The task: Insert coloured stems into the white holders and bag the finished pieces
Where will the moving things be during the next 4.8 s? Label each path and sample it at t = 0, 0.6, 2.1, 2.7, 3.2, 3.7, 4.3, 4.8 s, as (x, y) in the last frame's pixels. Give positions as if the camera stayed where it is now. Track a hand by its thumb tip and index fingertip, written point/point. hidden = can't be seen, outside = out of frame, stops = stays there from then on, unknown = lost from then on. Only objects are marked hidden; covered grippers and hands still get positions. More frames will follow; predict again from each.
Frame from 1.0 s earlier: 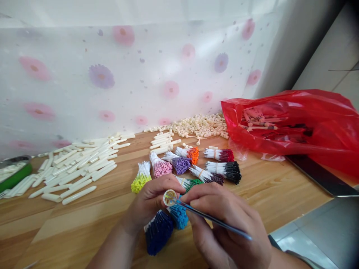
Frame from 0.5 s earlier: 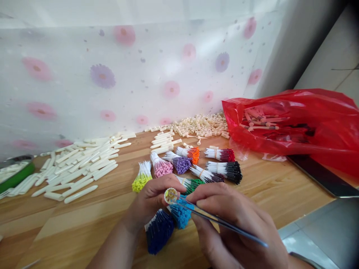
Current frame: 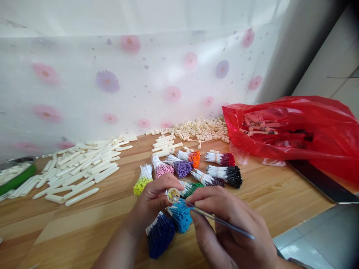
white slotted holder: (173, 196) (172, 197) (175, 196) (174, 195) (170, 185) (122, 168) (155, 179) (162, 182)
blue metal tweezers: (218, 220) (213, 212) (212, 201) (214, 202) (268, 200) (257, 175) hidden hidden
left hand: (174, 202)/(182, 191) (168, 199)/(184, 190) (172, 202)/(186, 193) (172, 201)/(185, 194) (165, 193)/(180, 185) (138, 163)/(138, 168) (153, 180)/(161, 177) (158, 181)/(164, 177)
right hand: (197, 210)/(193, 213) (194, 206)/(189, 209) (196, 203)/(192, 204) (200, 204)/(196, 205) (239, 197)/(241, 191) (258, 176)/(255, 173) (161, 167)/(168, 167) (165, 168)/(170, 165)

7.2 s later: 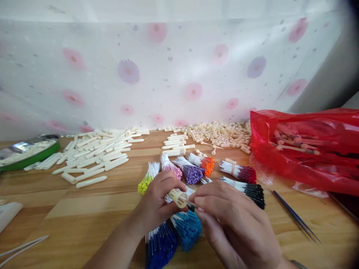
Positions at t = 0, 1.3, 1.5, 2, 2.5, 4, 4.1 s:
white slotted holder: (178, 197) (181, 183) (181, 183) (161, 168) (191, 191) stops
left hand: (189, 204)/(185, 195) (183, 187)/(178, 182) (183, 186)/(178, 181) (166, 170)/(164, 172) (183, 191)/(191, 184) (186, 192)/(186, 188) (187, 192)/(185, 190)
right hand: (202, 212)/(192, 211) (189, 182)/(189, 187) (188, 183)/(188, 188) (203, 165)/(198, 168) (190, 168)/(192, 164) (196, 169)/(199, 167) (201, 170)/(205, 170)

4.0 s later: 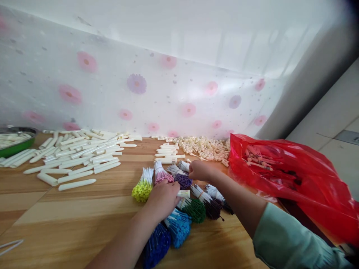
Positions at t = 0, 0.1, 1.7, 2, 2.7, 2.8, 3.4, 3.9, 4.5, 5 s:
white slotted holder: (183, 194) (182, 193) (169, 188) (170, 194) (173, 195) (176, 190) (179, 186) (177, 182) (177, 181) (170, 176)
purple-tipped stem: hidden hidden (192, 179) (199, 195) (188, 191) hidden hidden hidden hidden hidden
left hand: (179, 196)/(178, 193) (179, 196)/(178, 194) (180, 185)/(181, 182) (183, 189)/(183, 192) (183, 192)/(182, 193) (185, 197)/(183, 187) (181, 190)/(179, 184) (177, 182)/(174, 178) (173, 181)/(172, 180) (172, 178)/(169, 178)
right hand: (187, 177)/(190, 175) (192, 177)/(195, 178) (204, 185)/(200, 182) (204, 211)/(204, 195) (192, 197)/(185, 190) (190, 194)/(184, 187) (189, 185)/(187, 188) (185, 180)/(184, 183) (184, 177)/(185, 181) (204, 161)/(198, 162)

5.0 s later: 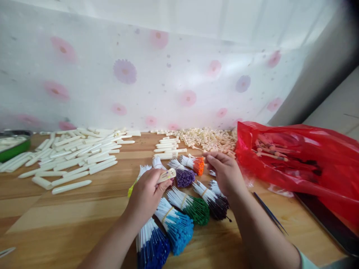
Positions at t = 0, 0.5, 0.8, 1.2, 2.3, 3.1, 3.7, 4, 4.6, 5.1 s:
white slotted holder: (167, 176) (165, 178) (166, 177) (166, 177) (167, 179) (168, 180) (165, 177) (170, 191) (160, 187) (164, 196)
orange-tipped stem: hidden hidden hidden hidden hidden (204, 164) (209, 157) (202, 164) (180, 185) (213, 216)
left hand: (168, 179)/(166, 178) (167, 179)/(165, 179) (166, 179)/(165, 181) (165, 180)/(165, 181) (167, 182)/(167, 181) (169, 182)/(169, 182) (166, 179)/(166, 179) (176, 192)/(172, 198) (177, 191)/(178, 194) (177, 189)/(172, 198)
right hand: (206, 157)/(199, 158) (199, 157)/(200, 157) (199, 160)/(201, 159) (212, 160)/(211, 162) (211, 167)/(209, 167) (205, 166)/(207, 165) (218, 159)/(217, 164) (187, 188)/(186, 192) (185, 183)/(183, 179) (230, 235)/(232, 227)

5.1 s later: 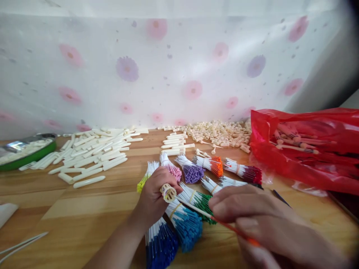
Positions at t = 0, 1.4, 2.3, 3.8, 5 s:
white slotted holder: (168, 193) (180, 182) (164, 168) (166, 202) (162, 181)
left hand: (181, 186)/(177, 194) (181, 185)/(178, 176) (172, 176)/(167, 171) (161, 221)/(160, 219) (180, 189)/(179, 194)
right hand: (238, 245)/(239, 238) (190, 182)/(187, 189) (186, 197)/(181, 199) (183, 252)/(183, 252) (186, 182)/(185, 183)

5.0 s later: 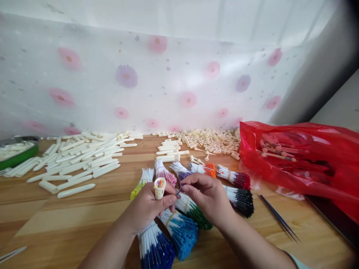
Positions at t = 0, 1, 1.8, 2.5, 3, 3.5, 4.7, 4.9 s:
white slotted holder: (160, 188) (172, 202) (179, 190) (177, 186) (168, 179) (170, 192) (171, 200) (177, 199)
dark blue-tipped stem: (177, 194) (186, 208) hidden hidden hidden hidden hidden hidden
light blue-tipped stem: hidden hidden hidden hidden hidden hidden (201, 219) (182, 229)
left hand: (177, 195)/(176, 200) (182, 199)/(181, 199) (177, 192)/(180, 184) (172, 187)/(176, 179) (172, 184)/(171, 180) (173, 208)/(170, 205) (169, 212)/(168, 211) (187, 219)/(185, 214)
right hand: (184, 188)/(182, 189) (195, 214)/(188, 213) (191, 190)/(188, 194) (188, 186)/(186, 187) unknown

